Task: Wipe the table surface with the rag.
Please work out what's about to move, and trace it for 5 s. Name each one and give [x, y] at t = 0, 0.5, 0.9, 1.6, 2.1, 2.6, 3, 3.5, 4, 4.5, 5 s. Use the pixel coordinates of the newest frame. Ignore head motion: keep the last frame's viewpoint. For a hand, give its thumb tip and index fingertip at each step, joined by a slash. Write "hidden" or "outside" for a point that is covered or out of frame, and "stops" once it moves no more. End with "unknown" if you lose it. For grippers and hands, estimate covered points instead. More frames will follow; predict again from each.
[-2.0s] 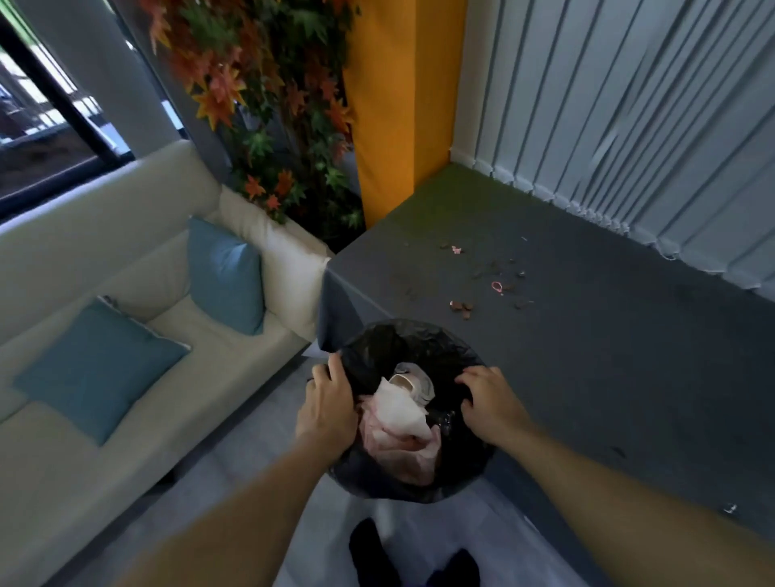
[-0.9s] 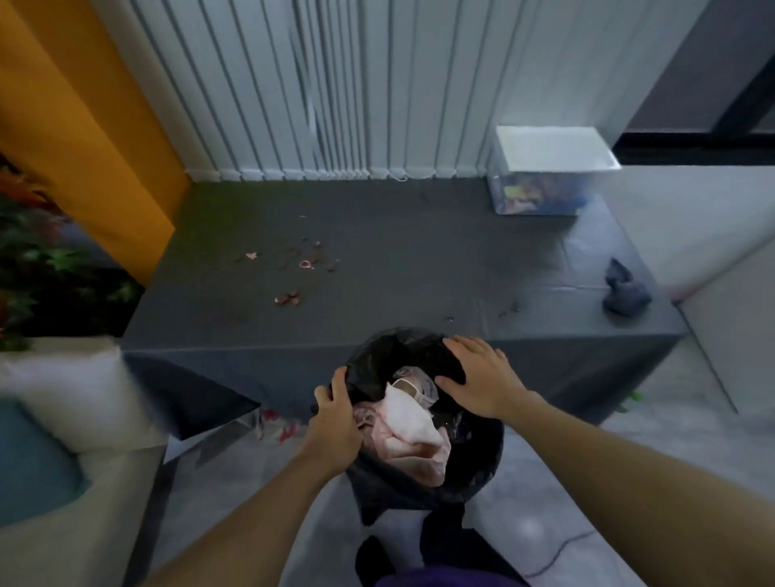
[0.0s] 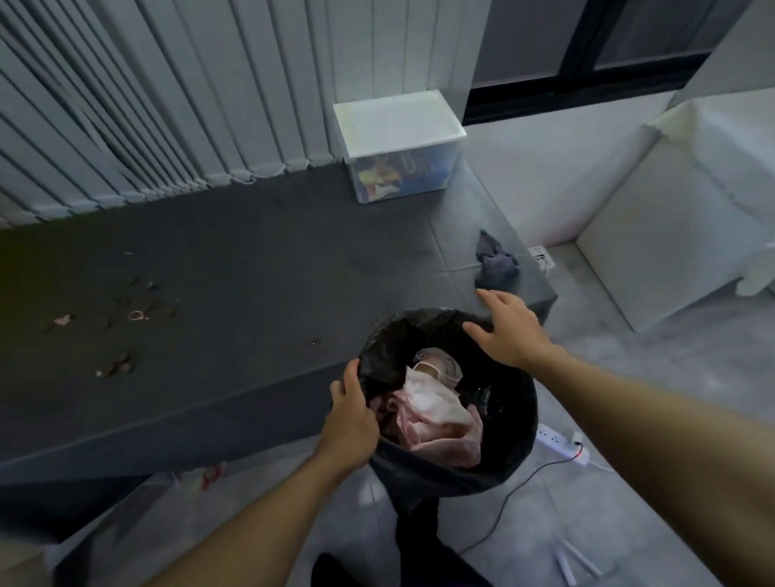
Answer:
trash bin with black liner: [446, 405] [461, 401] [461, 401] [341, 446] [209, 499] [135, 528] [132, 544] [110, 497] [108, 482] [111, 481] [118, 476]
dark blue rag: [494, 264] [494, 264] [470, 268] [340, 324] [242, 368] [201, 368] [165, 335] [158, 333] [108, 395] [123, 425] [147, 388]
left hand: [360, 405]/[358, 357] [377, 402]/[379, 356] [377, 404]/[376, 357] [258, 497]/[239, 442] [134, 584]/[98, 541] outside outside [69, 565]/[20, 576] [66, 545]/[22, 545] [79, 534]/[33, 539] [97, 517]/[43, 523]
right hand: [465, 324]/[481, 290] [474, 296]/[476, 279] [477, 283]/[481, 267] [347, 302]/[351, 317] [231, 347]/[240, 363] [157, 376]/[179, 367] [146, 334]/[153, 331] [154, 333]/[154, 331] [117, 390]/[97, 387] [104, 408]/[85, 415] [140, 379]/[132, 376]

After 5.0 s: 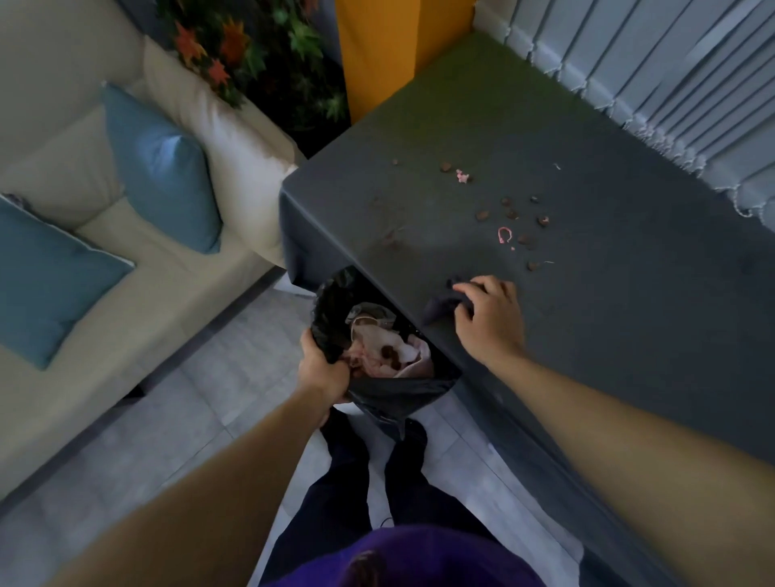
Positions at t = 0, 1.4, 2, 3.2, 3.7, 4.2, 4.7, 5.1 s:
trash bin with black liner: [380, 351] [382, 326] [378, 322] [391, 336] [388, 341] [382, 338] [381, 333] [371, 326]
dark blue rag: [449, 301] [562, 232] [573, 177] [503, 247] [451, 276] [465, 244] [438, 266] [504, 231]
brown and pink scraps: [504, 219] [504, 219] [504, 219] [477, 248] [452, 266] [465, 170] stops
left hand: [348, 364]/[323, 322] [358, 323]/[341, 289] [352, 312]/[341, 277] [366, 340]/[352, 301] [366, 346]/[347, 304] [358, 342]/[337, 303] [356, 336]/[333, 299] [344, 326]/[322, 294]
right hand: [464, 304]/[459, 290] [579, 236]/[580, 223] [583, 171]/[585, 167] [524, 261]/[521, 239] [461, 298]/[452, 273] [476, 258]/[476, 234] [452, 283]/[447, 263] [504, 248]/[511, 234]

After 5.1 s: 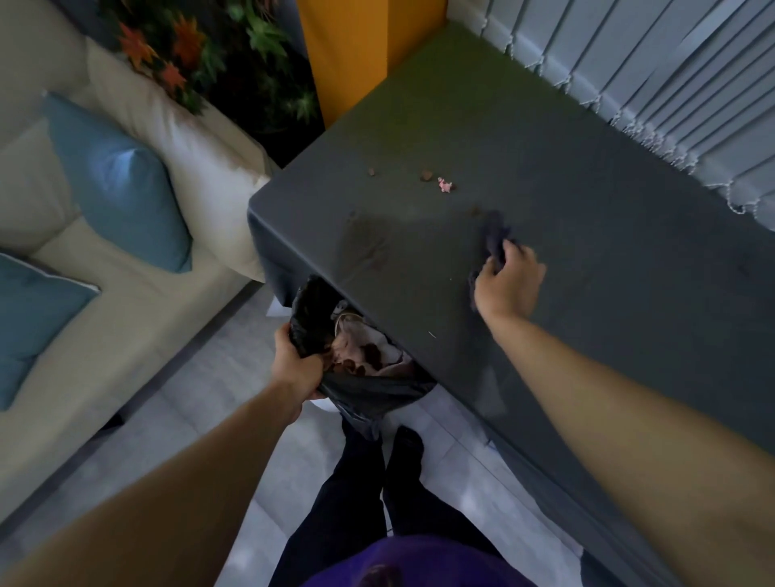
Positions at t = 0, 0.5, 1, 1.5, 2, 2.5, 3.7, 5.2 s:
trash bin with black liner: [357, 356] [331, 330] [323, 320] [322, 319] [338, 338] [352, 355] [341, 367] [354, 369]
dark blue rag: [494, 244] [527, 217] [458, 169] [361, 182] [387, 256] [373, 342] [369, 375] [436, 277]
brown and pink scraps: [437, 183] [437, 183] [396, 203] [394, 229] [392, 280] [355, 367] stops
left hand: [328, 359]/[302, 324] [303, 335]/[279, 303] [295, 316]/[275, 287] [295, 316]/[278, 284] [311, 339]/[295, 305] [330, 364]/[306, 326] [323, 382]/[295, 344] [322, 398]/[292, 354]
right hand: [496, 263]/[502, 247] [554, 208]/[558, 210] [471, 159]/[472, 148] [371, 187]/[356, 187] [401, 243]/[386, 243] [388, 337]/[361, 326] [377, 380]/[369, 373] [435, 293]/[448, 252]

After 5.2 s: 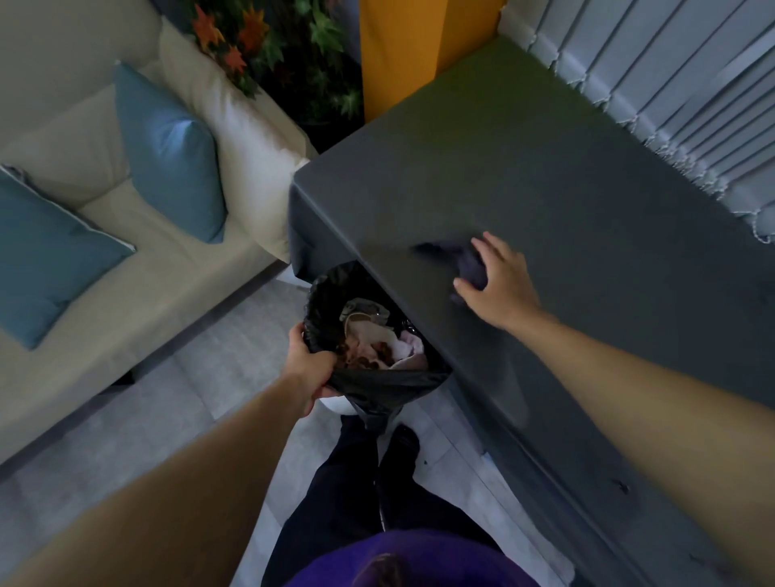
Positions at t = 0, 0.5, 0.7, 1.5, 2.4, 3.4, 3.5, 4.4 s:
trash bin with black liner: [373, 340] [375, 343] [372, 343] [367, 339] [393, 348] [354, 308] [360, 313] [447, 409]
dark blue rag: [461, 264] [425, 334] [416, 338] [396, 345] [472, 307] [420, 231] [397, 259] [513, 322]
left hand: [340, 361]/[317, 318] [343, 364]/[320, 320] [343, 362]/[322, 318] [346, 350]/[325, 310] [362, 358]/[358, 314] [322, 326]/[312, 285] [325, 330]/[318, 289] [408, 403]/[413, 354]
right hand: [459, 278]/[475, 242] [433, 322]/[418, 302] [420, 336]/[404, 320] [397, 345]/[385, 333] [470, 320]/[466, 298] [420, 231]/[416, 219] [393, 269]/[384, 262] [515, 347]/[501, 330]

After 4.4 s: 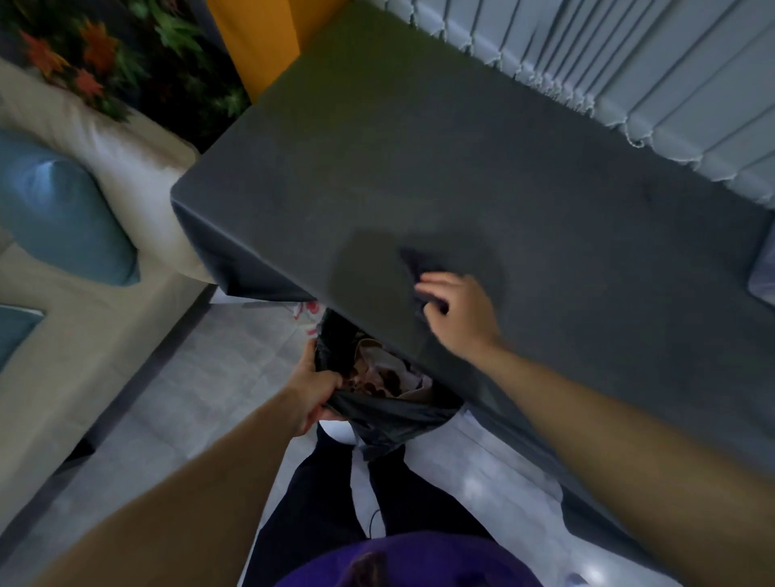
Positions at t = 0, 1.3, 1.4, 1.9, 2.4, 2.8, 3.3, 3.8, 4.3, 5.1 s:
trash bin with black liner: [383, 382] [442, 442] [440, 436] [389, 385] [356, 357] [351, 356] [347, 350] [332, 353] [285, 365] [151, 395]
dark blue rag: [424, 281] [549, 349] [506, 340] [441, 339] [439, 278] [441, 206] [357, 275] [371, 279] [431, 237] [431, 237]
left hand: [342, 389]/[338, 340] [403, 425]/[418, 383] [399, 421]/[413, 378] [348, 380]/[348, 333] [330, 347]/[317, 303] [327, 339]/[315, 298] [322, 338]/[309, 297] [294, 372]/[276, 329] [226, 417]/[199, 372] [33, 470]/[25, 450]
right hand: [430, 305]/[415, 292] [553, 363]/[550, 342] [497, 370]/[484, 350] [451, 339]/[434, 331] [451, 269]/[438, 263] [444, 215]/[437, 200] [364, 288]/[345, 280] [378, 267]/[361, 263] [306, 296]/[298, 288] [214, 338]/[196, 322]

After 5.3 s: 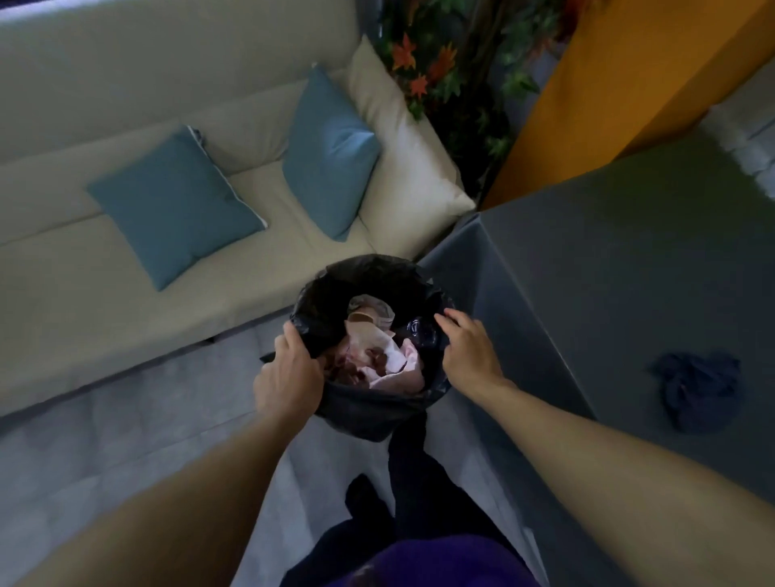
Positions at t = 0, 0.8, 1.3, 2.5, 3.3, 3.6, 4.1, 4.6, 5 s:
trash bin with black liner: [373, 345] [365, 326] [374, 332] [370, 353] stops
dark blue rag: [699, 390] [699, 390] [699, 390] [699, 390] [699, 390] [699, 390] [674, 385] [680, 270] [669, 250]
left hand: [309, 354]/[288, 321] [316, 336]/[307, 305] [341, 344]/[329, 316] [339, 287]/[332, 271] [462, 205]/[462, 172] [601, 230]/[601, 190] [708, 301]/[707, 262] [661, 242]/[655, 209] [631, 201]/[630, 176]
right hand: [460, 345]/[441, 311] [417, 337]/[412, 314] [417, 345]/[412, 326] [372, 286]/[392, 281] [504, 221]/[535, 213] [635, 265]/[666, 255] [703, 363]/[726, 350] [712, 267]/[725, 253] [669, 248]/[687, 239]

